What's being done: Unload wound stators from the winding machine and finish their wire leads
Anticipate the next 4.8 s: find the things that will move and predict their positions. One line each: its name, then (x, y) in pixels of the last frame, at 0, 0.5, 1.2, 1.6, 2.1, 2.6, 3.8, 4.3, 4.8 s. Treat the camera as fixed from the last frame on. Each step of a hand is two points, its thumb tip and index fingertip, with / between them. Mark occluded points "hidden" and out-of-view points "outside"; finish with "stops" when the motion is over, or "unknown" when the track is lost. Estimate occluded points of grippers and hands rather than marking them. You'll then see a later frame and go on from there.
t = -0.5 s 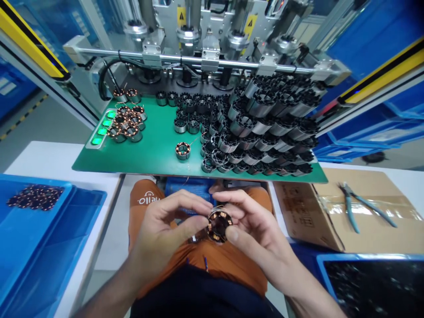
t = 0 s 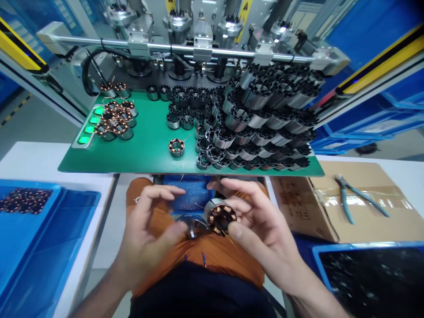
copper-wound stator: (221, 217) (208, 232) (200, 215) (199, 215) (199, 221) (197, 229) (215, 258) (221, 252) (214, 250)
left hand: (192, 219)/(180, 202) (214, 231)/(210, 210) (219, 214)/(202, 199) (221, 207)/(198, 210) (213, 213)/(200, 222) (213, 223)/(212, 223) (212, 256)/(223, 240) (215, 256)/(230, 255) (209, 247)/(226, 248)
right hand: (226, 223)/(224, 186) (210, 220)/(213, 216) (219, 218)/(223, 223) (210, 214)/(211, 199) (207, 211)/(206, 209) (210, 228)/(212, 232) (222, 268)/(240, 272) (230, 261)/(236, 266) (238, 273)/(237, 261)

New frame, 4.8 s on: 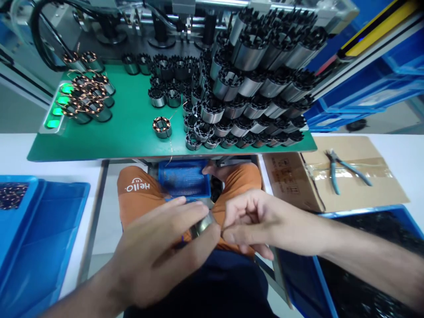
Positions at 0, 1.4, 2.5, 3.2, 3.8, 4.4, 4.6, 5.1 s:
copper-wound stator: (201, 225) (143, 125) stops
copper-wound stator: (99, 110) (97, 132) (220, 175) (212, 192) (209, 191) (188, 213) (179, 206) (189, 199)
left hand: (197, 223)/(214, 223) (119, 136)/(99, 124) (186, 200)/(193, 207) (189, 182)/(187, 187) (188, 196)/(173, 180) (206, 208)/(192, 194) (200, 198)/(179, 187) (207, 195)/(196, 180)
right hand: (225, 246)/(227, 234) (206, 204)/(199, 197) (229, 173)/(221, 153) (217, 188)/(208, 164) (213, 188)/(210, 161) (232, 166)/(231, 174) (228, 185)/(234, 173) (213, 193)/(217, 199)

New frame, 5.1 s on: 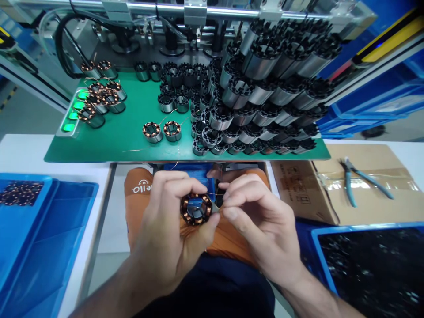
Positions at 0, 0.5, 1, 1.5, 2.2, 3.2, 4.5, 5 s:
copper-wound stator: (196, 208) (196, 205) (193, 210) (194, 221) (209, 235) (209, 238) (131, 129) (131, 129)
copper-wound stator: (91, 116) (91, 116) (91, 116) (91, 116) (91, 116) (91, 116) (86, 120) (119, 146)
left hand: (215, 206)/(203, 190) (229, 199)/(197, 202) (213, 203)/(194, 214) (207, 202)/(209, 211) (209, 240)/(220, 224) (203, 239)/(217, 231) (114, 129)/(90, 112) (111, 146)/(86, 132)
right hand: (221, 205)/(225, 210) (203, 199)/(201, 187) (203, 200)/(206, 202) (206, 215)/(207, 220) (249, 247)/(229, 222) (220, 250)/(239, 256) unknown

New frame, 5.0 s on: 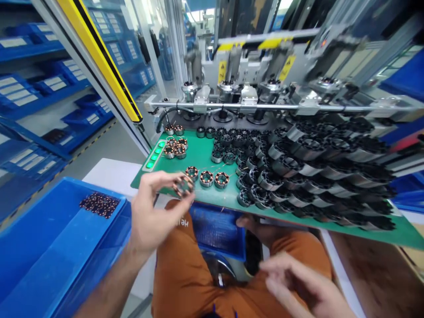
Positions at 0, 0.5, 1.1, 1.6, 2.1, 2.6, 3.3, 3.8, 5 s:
copper-wound stator: (184, 186) (268, 246) (270, 254) (263, 270) (266, 267) (252, 264) (243, 250) (239, 246) (230, 257)
left hand: (186, 189)/(177, 179) (238, 259)/(256, 266) (246, 254)/(239, 242) (241, 251)/(240, 251) (239, 247)/(238, 260) (267, 284)/(257, 232) (268, 258)/(252, 238) (252, 246)/(252, 235) (241, 249)/(239, 242)
right hand: (262, 266)/(256, 260) (271, 245)/(260, 229) (268, 256)/(269, 235) (266, 277)/(255, 248) (278, 277)/(268, 249) (250, 273)/(254, 230) (262, 262)/(269, 256) (264, 244)/(269, 250) (246, 248)/(246, 253)

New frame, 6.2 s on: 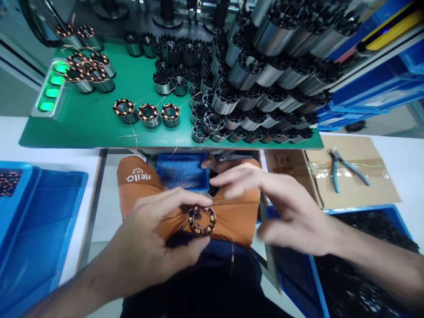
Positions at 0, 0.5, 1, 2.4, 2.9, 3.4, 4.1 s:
copper-wound stator: (201, 220) (198, 216) (207, 222) (159, 129) stops
copper-wound stator: (103, 80) (103, 80) (103, 80) (103, 80) (143, 141) (211, 199) (235, 175)
left hand: (204, 235)/(212, 210) (203, 222)/(210, 205) (202, 225)/(215, 223) (92, 91)/(83, 77) (137, 134)/(63, 68) (216, 213)/(213, 179) (193, 199)/(197, 203)
right hand: (236, 243)/(223, 224) (214, 231)/(240, 238) (217, 228)/(225, 232) unknown

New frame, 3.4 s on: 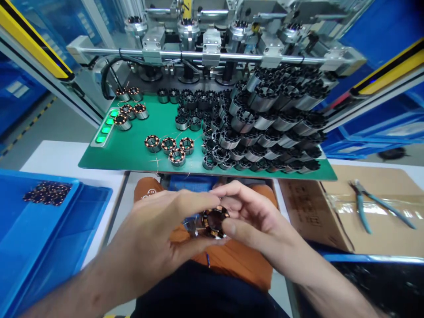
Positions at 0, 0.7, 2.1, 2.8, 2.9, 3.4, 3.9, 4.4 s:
copper-wound stator: (215, 222) (237, 203) (226, 212) (203, 225) (195, 224) (207, 218) (201, 216) (202, 224)
left hand: (218, 234)/(216, 205) (201, 222)/(205, 225) (214, 227)/(194, 192) (212, 222)/(207, 205) (208, 216)/(198, 208) (224, 222)/(210, 204) (219, 207)/(199, 208) (209, 215)/(202, 224)
right hand: (221, 221)/(210, 198) (244, 201)/(239, 185) (228, 218)/(232, 185) (226, 198)/(227, 203) (244, 187)/(242, 191) (225, 217)/(229, 221) (211, 208)/(208, 199) (211, 211)/(209, 213)

